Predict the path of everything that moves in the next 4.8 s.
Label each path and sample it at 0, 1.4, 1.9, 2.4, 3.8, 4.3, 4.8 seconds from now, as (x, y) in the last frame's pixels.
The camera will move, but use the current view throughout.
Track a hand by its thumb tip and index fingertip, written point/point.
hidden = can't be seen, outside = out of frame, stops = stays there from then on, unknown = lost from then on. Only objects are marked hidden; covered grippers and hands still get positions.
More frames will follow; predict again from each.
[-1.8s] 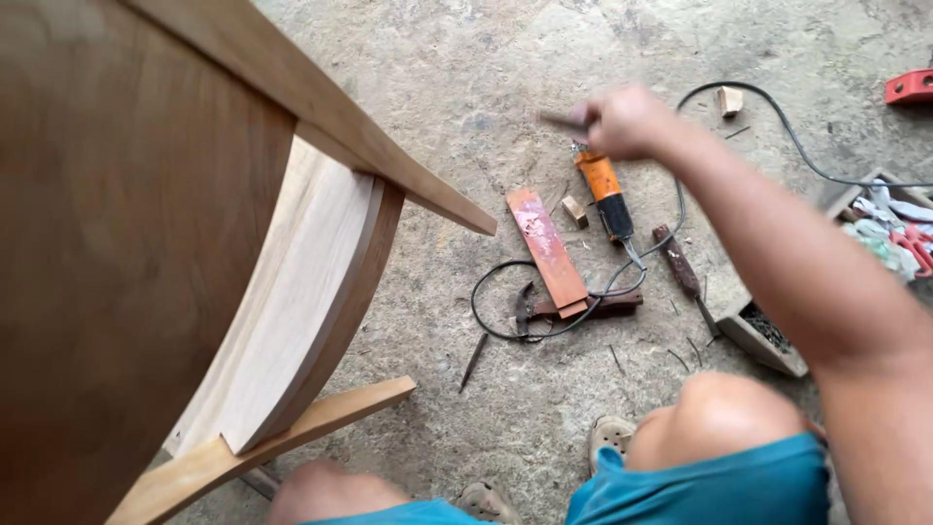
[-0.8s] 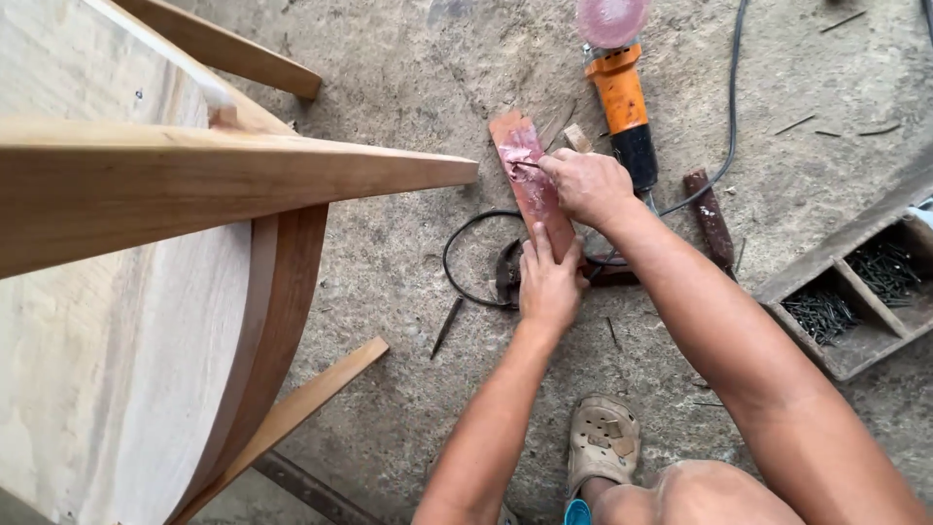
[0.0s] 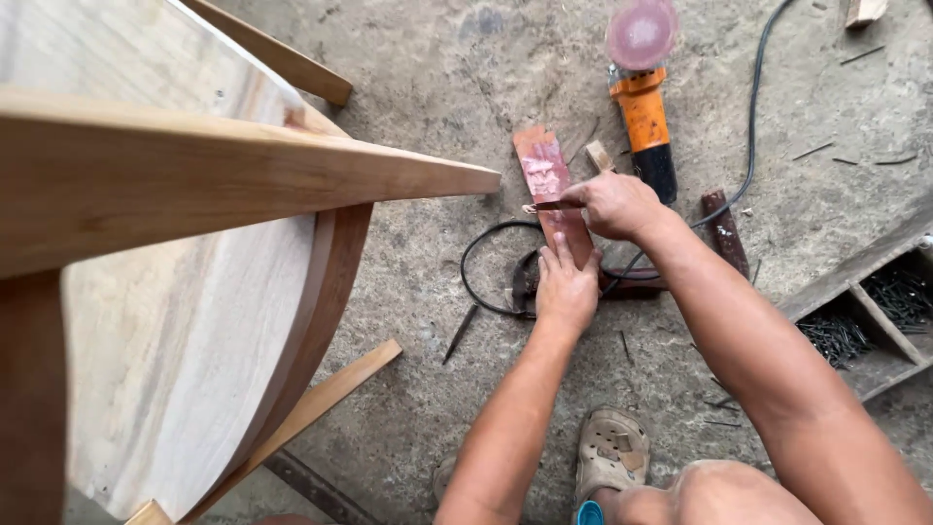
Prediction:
narrow metal putty knife: (560, 206) hidden (253, 225) (202, 341) (150, 320) (144, 407) (172, 322)

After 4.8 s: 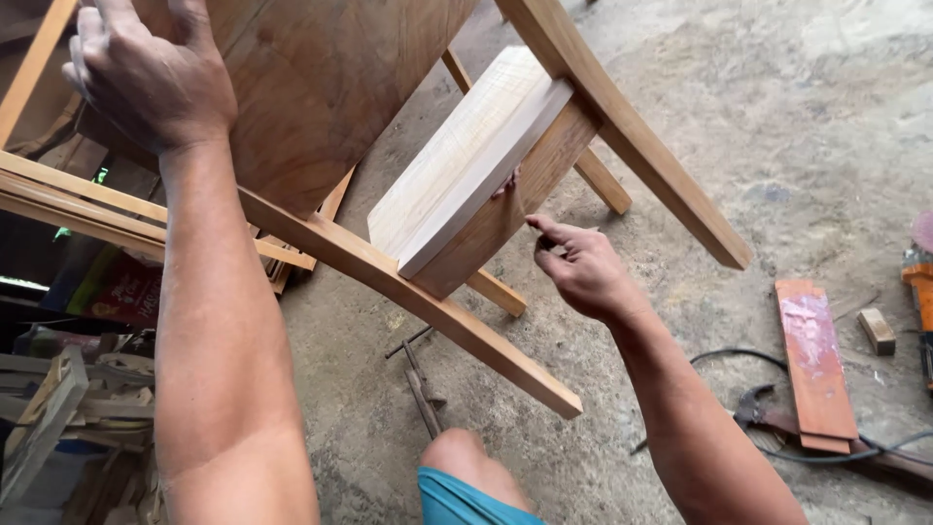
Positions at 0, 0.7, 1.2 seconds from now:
narrow metal putty knife: (526, 216) (479, 262) (518, 248)
left hand: outside outside/(160, 30) outside/(160, 32)
right hand: (540, 252)/(530, 219) (490, 311)/(489, 270) (523, 281)/(522, 242)

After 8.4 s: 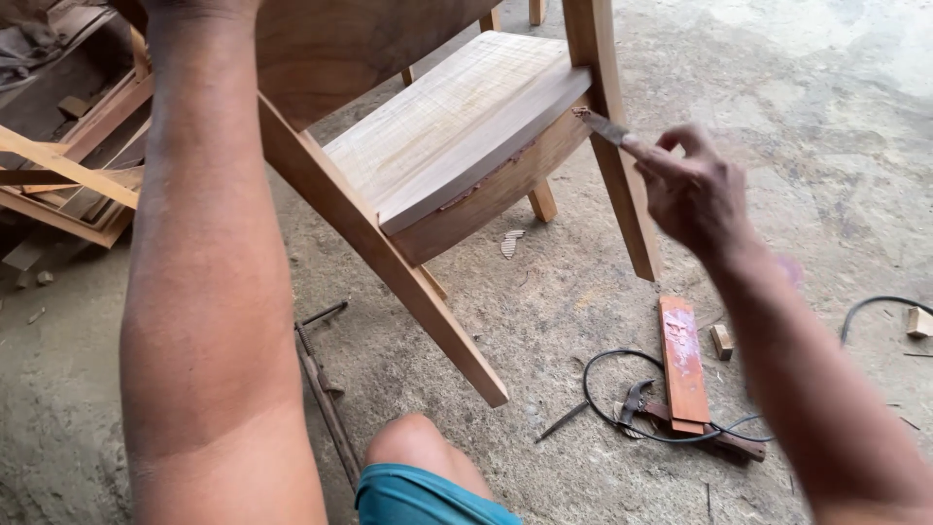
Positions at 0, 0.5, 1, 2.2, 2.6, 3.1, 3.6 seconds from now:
narrow metal putty knife: (612, 133) (529, 179) (540, 169) (552, 166) (555, 165) (463, 238) (522, 189)
right hand: (636, 161)/(619, 150) (528, 230)/(523, 202) (539, 217)/(536, 179) (560, 207)/(555, 173) (563, 203)/(561, 162) (477, 272)/(479, 232) (525, 221)/(526, 183)

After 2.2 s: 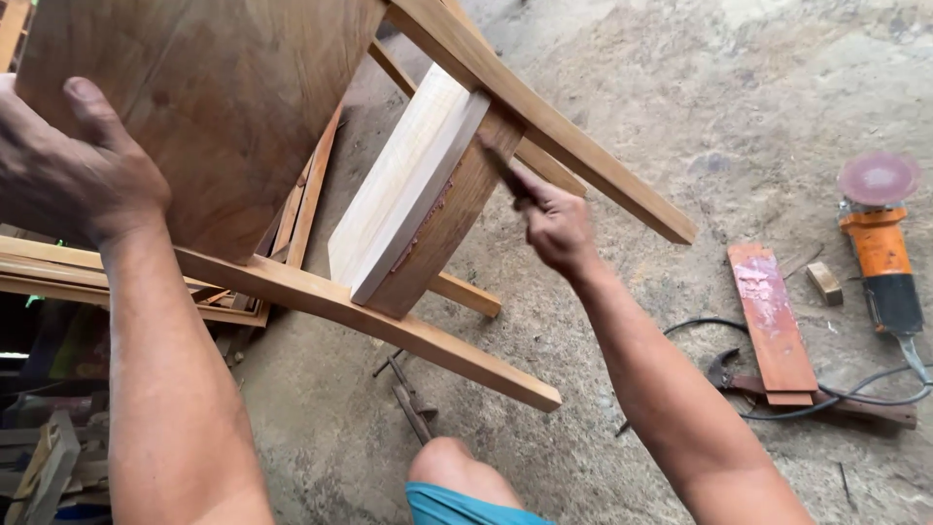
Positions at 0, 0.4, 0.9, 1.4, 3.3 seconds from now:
narrow metal putty knife: (506, 169) (508, 169) (440, 270) (481, 205) (469, 250)
left hand: (77, 111)/(23, 96) (80, 116)/(23, 105) (67, 64)/(13, 59) (67, 53)/outside unknown
right hand: (529, 207)/(513, 174) (530, 202)/(512, 163) (464, 296)/(452, 260) (496, 234)/(481, 199) (473, 294)/(468, 247)

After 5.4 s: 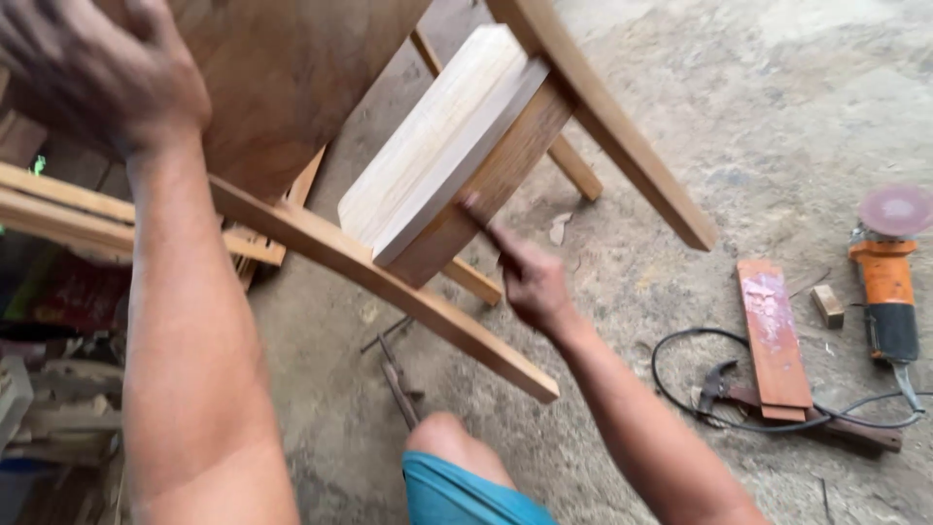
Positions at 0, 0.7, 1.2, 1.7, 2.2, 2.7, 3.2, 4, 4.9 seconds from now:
narrow metal putty knife: (488, 230) (572, 137) (431, 292) (554, 194) (579, 140) (581, 149) (568, 132) (560, 144) (573, 148)
right hand: (509, 245)/(493, 210) (579, 168)/(576, 126) (464, 318)/(446, 281) (561, 223)/(558, 186) (591, 160)/(590, 132) (586, 178)/(600, 125) (571, 171)/(571, 142) (572, 184)/(562, 160) (594, 173)/(584, 150)

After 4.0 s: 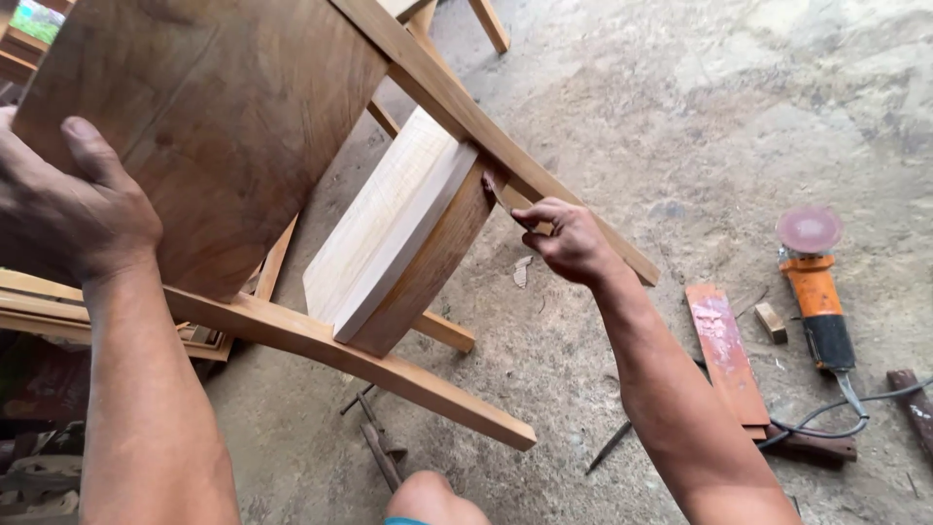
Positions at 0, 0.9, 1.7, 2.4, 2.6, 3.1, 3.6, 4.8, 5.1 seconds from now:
narrow metal putty knife: (507, 206) (521, 207) (526, 208) (533, 209) (518, 192) (524, 195) (528, 189) (505, 223) (506, 218)
left hand: (78, 151)/(26, 129) (79, 161)/(29, 140) (85, 161)/(38, 141) (88, 155)/(38, 139) (96, 160)/(46, 139) (98, 165)/(36, 136) (101, 154)/(51, 134) stops
right hand: (523, 241)/(512, 219) (543, 228)/(531, 207) (541, 228)/(531, 211) (547, 223)/(540, 205) (538, 208)/(525, 190) (541, 213)/(533, 198) (545, 208)/(536, 188) (519, 249)/(513, 231) (516, 245)/(514, 228)

